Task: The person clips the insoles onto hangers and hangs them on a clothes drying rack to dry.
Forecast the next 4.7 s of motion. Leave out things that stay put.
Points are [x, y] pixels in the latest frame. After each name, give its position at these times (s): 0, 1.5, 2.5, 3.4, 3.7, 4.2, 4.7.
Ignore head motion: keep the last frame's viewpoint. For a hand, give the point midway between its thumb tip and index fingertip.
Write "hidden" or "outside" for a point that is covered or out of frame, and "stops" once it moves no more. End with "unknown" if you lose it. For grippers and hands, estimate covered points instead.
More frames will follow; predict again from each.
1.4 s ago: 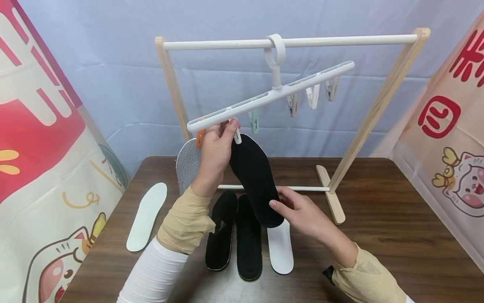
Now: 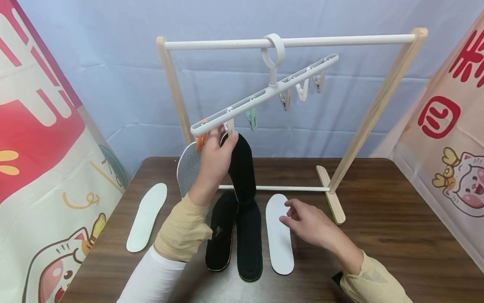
white insole: [279, 235] [279, 235] [285, 237] [281, 234] [282, 233] [288, 232] [290, 233]
left hand: [237, 124] [234, 163] [228, 162] [243, 156] [248, 150] [252, 138] [256, 128]
right hand: [288, 211] [294, 237] [292, 238] [289, 234] [289, 233] [292, 231] [293, 230]

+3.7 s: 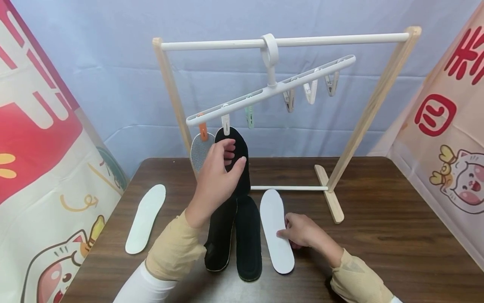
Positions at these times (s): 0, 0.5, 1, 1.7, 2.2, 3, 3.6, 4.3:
white insole: [276, 231] [280, 231] [280, 231] [282, 231] [283, 231] stops
left hand: [245, 150] [248, 138] [252, 128] [255, 114] [257, 106] stops
right hand: [287, 233] [291, 230] [291, 229] [292, 229] [294, 229] stops

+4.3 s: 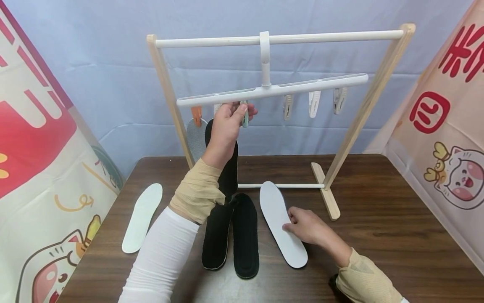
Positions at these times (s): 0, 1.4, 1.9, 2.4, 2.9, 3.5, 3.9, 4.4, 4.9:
white insole: [281, 226] [275, 214] [274, 210] [272, 206] [271, 202] [269, 198] [269, 195] [268, 191] [267, 188]
right hand: [292, 225] [288, 215] [287, 212] [285, 209] [282, 205] [281, 200] [282, 199] [281, 196] [279, 193]

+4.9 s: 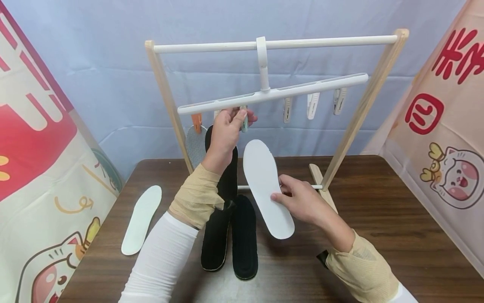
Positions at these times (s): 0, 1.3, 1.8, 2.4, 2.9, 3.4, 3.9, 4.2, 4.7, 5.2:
white insole: [267, 189] [262, 181] [261, 179] [261, 177] [260, 176] stops
right hand: [278, 194] [276, 188] [275, 185] [273, 183] [273, 182] stops

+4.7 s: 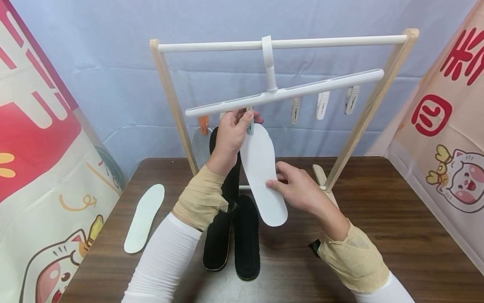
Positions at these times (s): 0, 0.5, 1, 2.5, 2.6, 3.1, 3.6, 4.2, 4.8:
white insole: [262, 174] [262, 174] [262, 173] [255, 169] [254, 168] [256, 165] [257, 165] [250, 165] [239, 150]
left hand: [260, 110] [260, 110] [260, 110] [260, 110] [260, 110] [258, 118] [256, 129] [251, 148] [236, 162]
right hand: [275, 181] [275, 181] [275, 181] [285, 167] [290, 163] [339, 127] [352, 95] [347, 82] [350, 89]

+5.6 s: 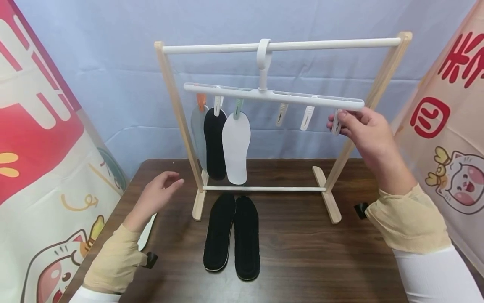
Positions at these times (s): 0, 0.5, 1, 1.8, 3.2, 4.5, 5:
pale mint insole: [147, 231] [147, 231] [147, 219] [146, 218] [153, 213] [182, 212] [204, 211]
left hand: [187, 177] [162, 193] [150, 204] [149, 218] [151, 214] [181, 217] [201, 216]
right hand: [341, 114] [336, 122] [336, 125] [333, 126] [330, 126] [331, 124] [330, 122]

